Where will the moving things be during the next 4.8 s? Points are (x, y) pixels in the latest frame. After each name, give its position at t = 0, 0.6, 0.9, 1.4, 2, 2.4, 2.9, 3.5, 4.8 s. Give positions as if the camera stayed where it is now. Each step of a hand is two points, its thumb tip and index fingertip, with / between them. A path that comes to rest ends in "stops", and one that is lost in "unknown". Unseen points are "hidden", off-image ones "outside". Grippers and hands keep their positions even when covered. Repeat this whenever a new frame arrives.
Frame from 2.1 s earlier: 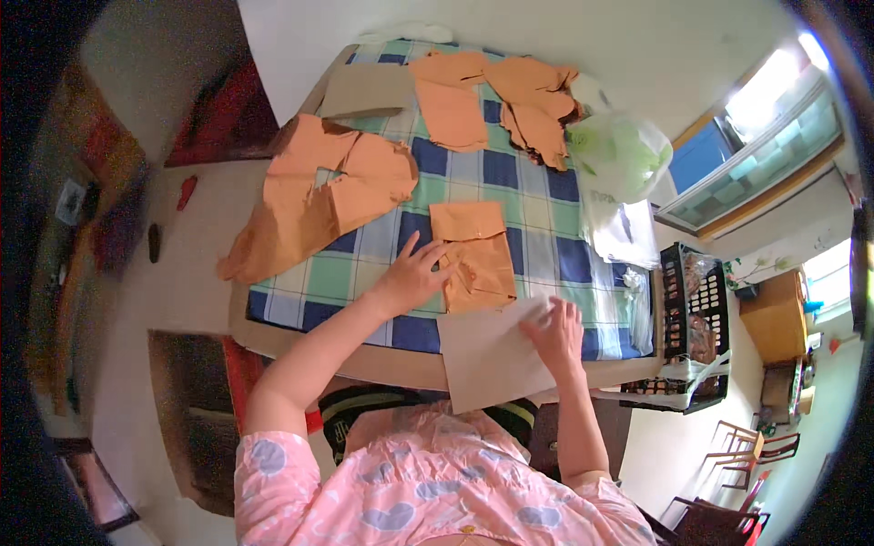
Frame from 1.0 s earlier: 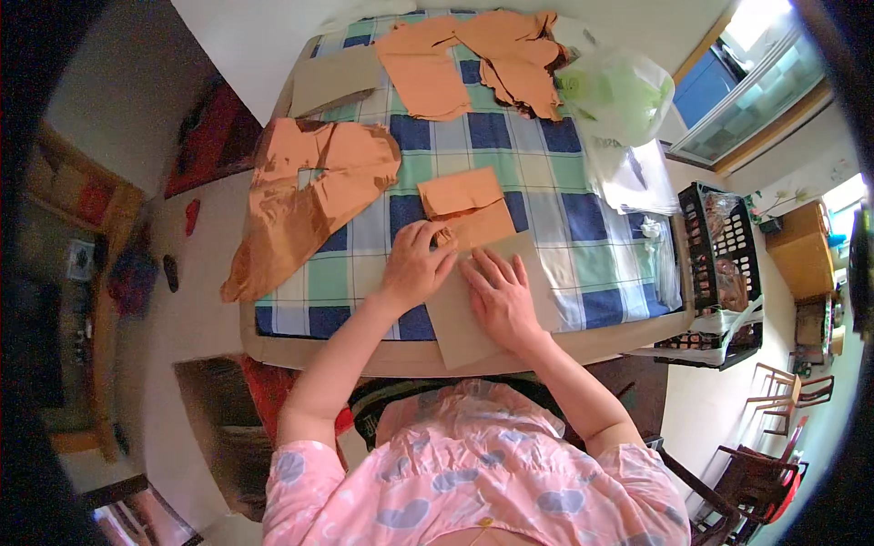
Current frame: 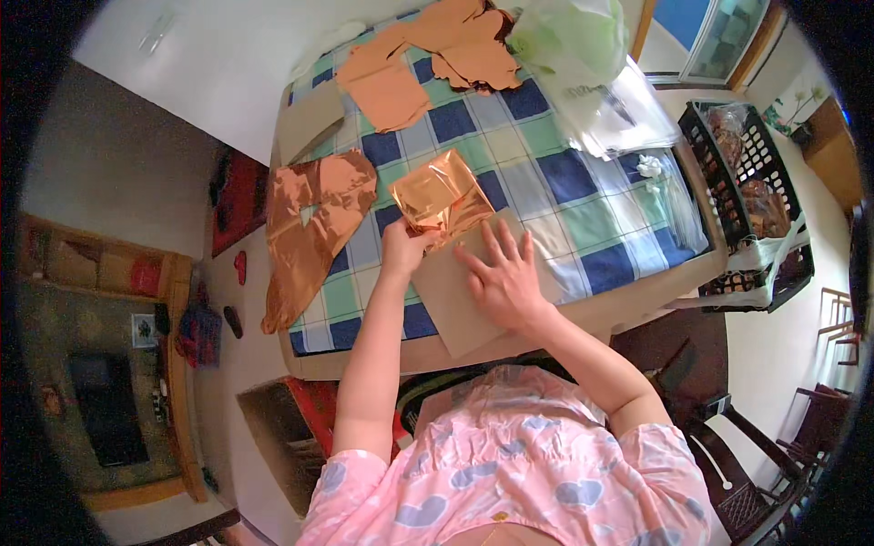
folded copper foil balloon: (441, 199) (445, 199) (470, 216) (488, 259) (476, 277) (473, 274) stops
left hand: (437, 234)/(431, 223) (444, 233)/(435, 222) (439, 249)/(434, 240) (449, 265)/(450, 259) (427, 263)/(417, 257) (428, 260)/(420, 259) (501, 308)/(477, 272) (451, 287)/(443, 273) (472, 298)/(475, 320)
right hand: (475, 276)/(467, 246) (490, 269)/(487, 234) (489, 268)/(486, 233) (537, 230)/(520, 216) (479, 263)/(462, 236) (480, 264)/(460, 239) (484, 261)/(465, 235) (477, 274)/(455, 251) (473, 276)/(450, 257)

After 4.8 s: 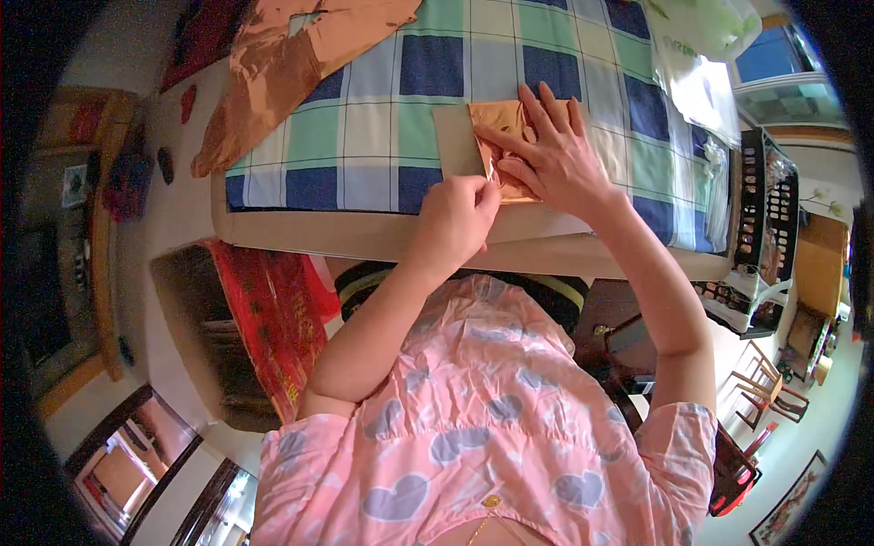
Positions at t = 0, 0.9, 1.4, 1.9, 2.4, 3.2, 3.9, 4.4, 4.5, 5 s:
folded copper foil balloon: (508, 152) (527, 148) (529, 157) (536, 152) (528, 152) (531, 146) (521, 153) stops
left hand: (496, 186)/(487, 214) (508, 250)/(499, 202) (510, 253)/(501, 199) (512, 251)/(502, 201) (498, 249)/(498, 197) (506, 176)/(504, 137) (497, 165)/(493, 121) (499, 161)/(496, 119) stops
right hand: (503, 160)/(483, 125) (511, 197)/(491, 173) (497, 123)/(475, 109) (525, 247)/(504, 202) (604, 241)/(584, 197) (518, 216)/(501, 184) (530, 140)/(525, 104) (575, 111)/(577, 109) (573, 110)/(574, 109) (583, 111)/(585, 105)

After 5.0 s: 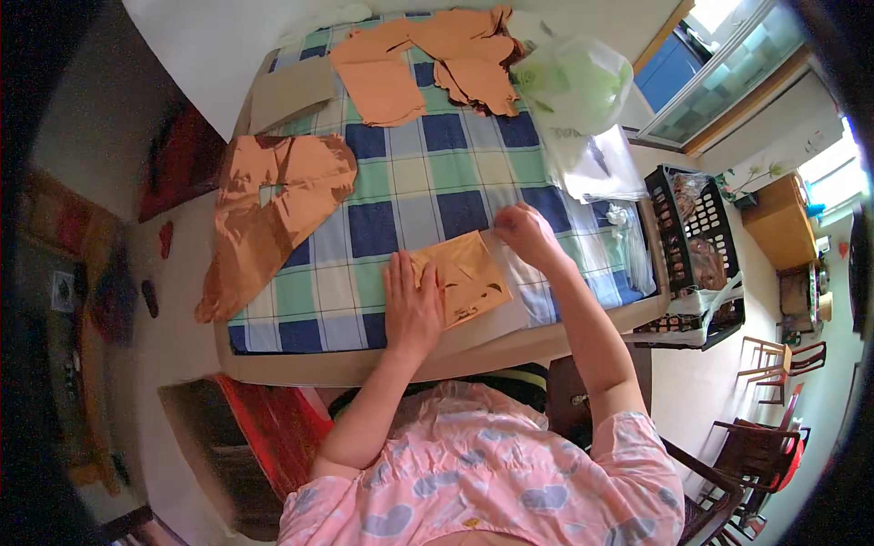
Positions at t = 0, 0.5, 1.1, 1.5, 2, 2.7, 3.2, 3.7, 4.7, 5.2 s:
folded copper foil balloon: (459, 280) (460, 279) (459, 281) (461, 280) (460, 281) (439, 272) (434, 272) (435, 271) (442, 273) (456, 265)
brown cardboard sheet: (456, 295) (457, 294) (458, 295) (480, 294) (504, 224) (431, 255) stops
left hand: (439, 288)/(428, 263) (435, 289)/(429, 262) (435, 292)/(432, 265) (435, 291)/(431, 265) (434, 289)/(430, 263) (411, 277)/(414, 245) (417, 278)/(416, 250) (421, 280)/(409, 249) (440, 275)/(433, 234) (446, 269)/(438, 231)
right hand: (498, 229)/(499, 223) (485, 220)/(486, 217) (494, 237)/(498, 229) (528, 248)/(535, 245) (573, 201)/(575, 202) (481, 225)/(488, 216) (449, 245)/(448, 223) (446, 260)/(456, 222) (452, 263)/(458, 223) (491, 260)/(491, 224)

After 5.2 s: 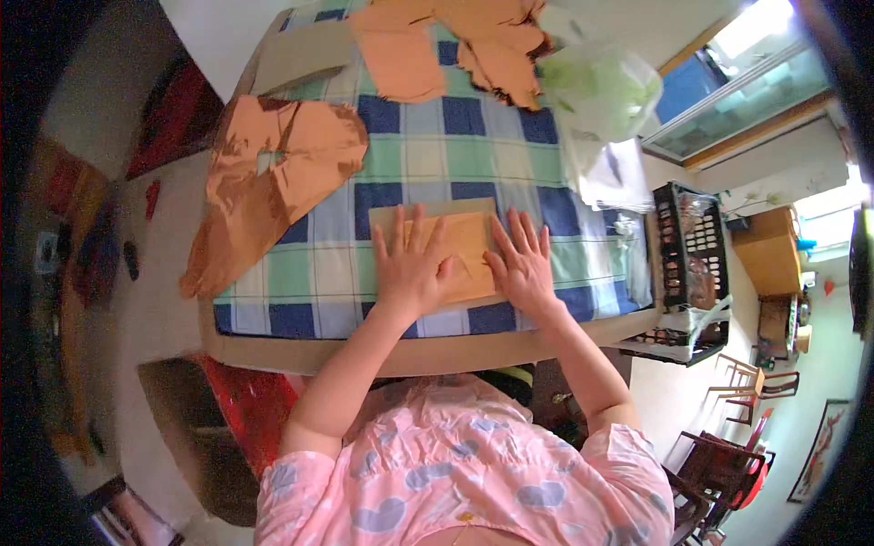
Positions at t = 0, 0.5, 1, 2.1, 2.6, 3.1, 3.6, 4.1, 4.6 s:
clear plastic bag with printed text: hidden hidden hidden hidden hidden hidden (599, 172) (565, 160) (440, 163)
right hand: (491, 255)/(496, 218) (626, 232)/(629, 230) (617, 240)/(619, 240) (493, 236)/(489, 232) (504, 241)/(493, 226) (504, 247)/(492, 229) (580, 172)/(589, 168) (574, 173)/(574, 169) (468, 221)/(467, 204)

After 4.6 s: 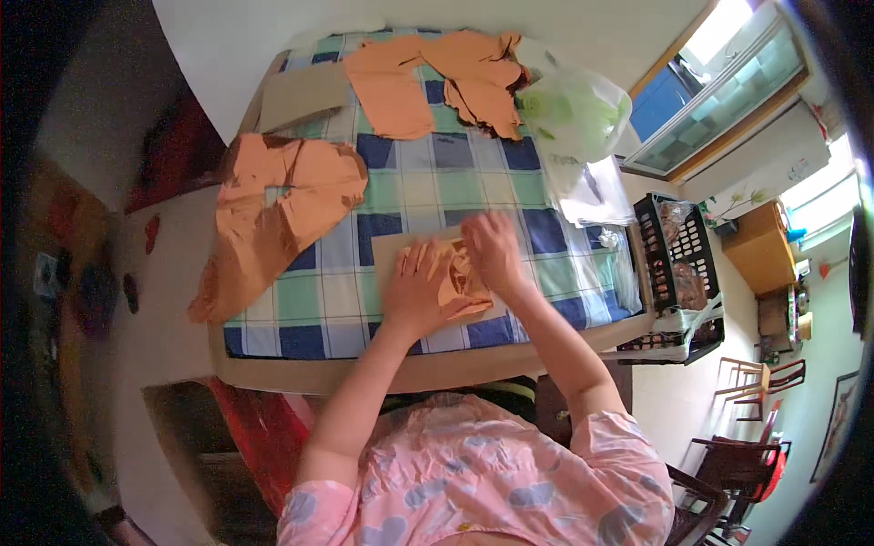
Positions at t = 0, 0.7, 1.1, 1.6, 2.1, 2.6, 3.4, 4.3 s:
folded copper foil balloon: (451, 280) (460, 278) (460, 275) (471, 290) (544, 300) (476, 296) (469, 288) (475, 277)
brown cardboard sheet: (436, 278) (445, 275) (445, 272) (465, 290) (535, 296) (467, 298) (460, 293) (468, 279)
clear plastic bag with printed text: (444, 190) (465, 190) (465, 190) (465, 190) (458, 217) (473, 235) (462, 234) (464, 246)
right hand: (470, 244)/(468, 229) (489, 263)/(507, 265) (481, 262)/(499, 260) (502, 283)/(506, 290) (574, 301)/(576, 312) (510, 290)/(522, 268) (501, 284)/(518, 252) (500, 319)/(477, 296)

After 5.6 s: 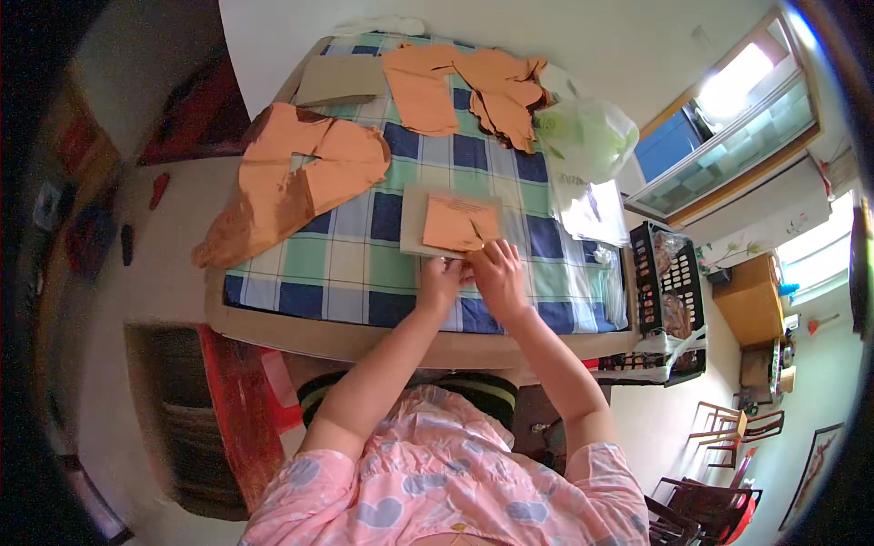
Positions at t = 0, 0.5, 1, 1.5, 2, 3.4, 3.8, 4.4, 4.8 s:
folded copper foil balloon: (460, 224) (454, 243) (452, 251) (452, 251) (452, 260) (445, 255) stops
brown cardboard sheet: (452, 224) (443, 247) (440, 254) (440, 253) (442, 256) (443, 247) stops
clear plastic bag with printed text: (456, 222) (447, 251) (445, 260) (446, 258) (447, 266) (451, 256) stops
left hand: (461, 256)/(465, 248) (463, 320)/(464, 323) (421, 336)/(426, 318) (415, 335)/(421, 317) (415, 334)/(421, 317) (461, 271)/(467, 240) stops
right hand: (475, 268)/(472, 259) (470, 292)/(467, 281) (447, 322)/(443, 294) (435, 316)/(435, 282) (454, 324)/(452, 295) (491, 301)/(495, 299) (508, 317)/(510, 308) (498, 305)/(497, 296) (498, 305)/(499, 295)

